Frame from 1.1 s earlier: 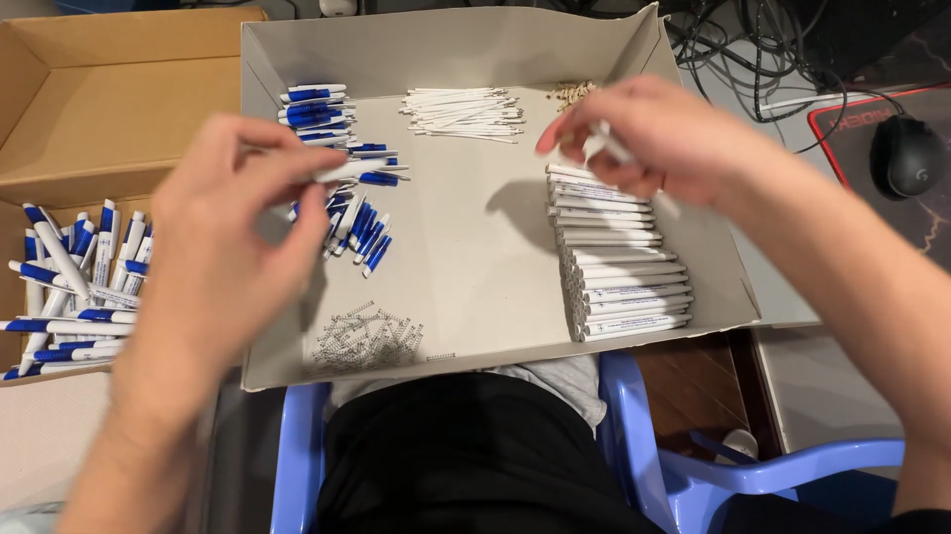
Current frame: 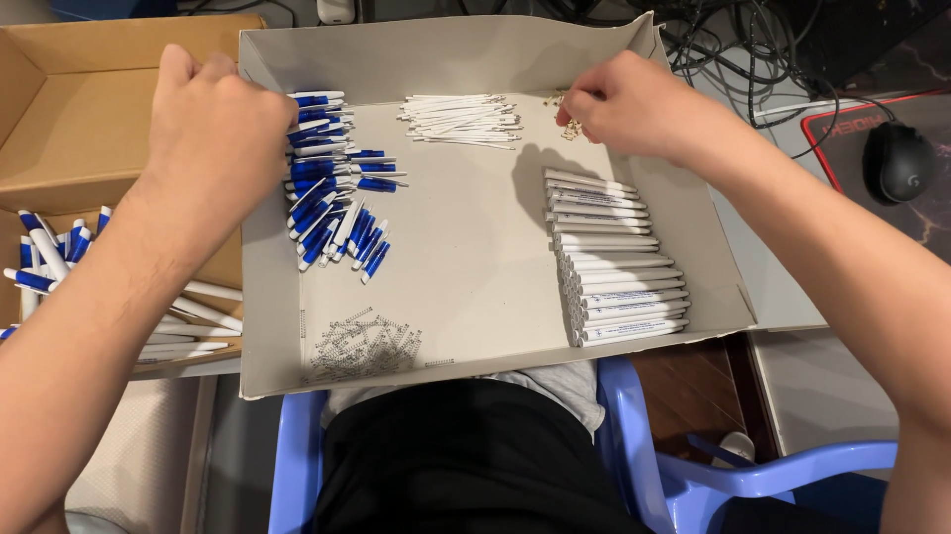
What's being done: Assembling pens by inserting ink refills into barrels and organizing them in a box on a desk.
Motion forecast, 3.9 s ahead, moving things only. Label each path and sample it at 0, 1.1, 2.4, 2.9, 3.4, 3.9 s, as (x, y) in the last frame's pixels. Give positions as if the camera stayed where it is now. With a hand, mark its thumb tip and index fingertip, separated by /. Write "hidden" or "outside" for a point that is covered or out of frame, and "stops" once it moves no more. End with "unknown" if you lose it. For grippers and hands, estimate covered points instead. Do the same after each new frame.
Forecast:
white pen barrel: hidden (481, 294) (611, 226) hidden hidden hidden
thin white ink refill: hidden (462, 304) (427, 298) (428, 299) (431, 301) (406, 301)
left hand: (236, 147)/(253, 150) (457, 319)/(419, 356) (393, 318)/(400, 323) (390, 319)/(396, 326) (394, 321)/(397, 330) (379, 319)/(382, 323)
right hand: (585, 102)/(568, 140) (497, 294)/(509, 296) (600, 233)/(593, 227) (589, 249)/(587, 245) (563, 257)/(570, 242) (475, 294)/(479, 303)

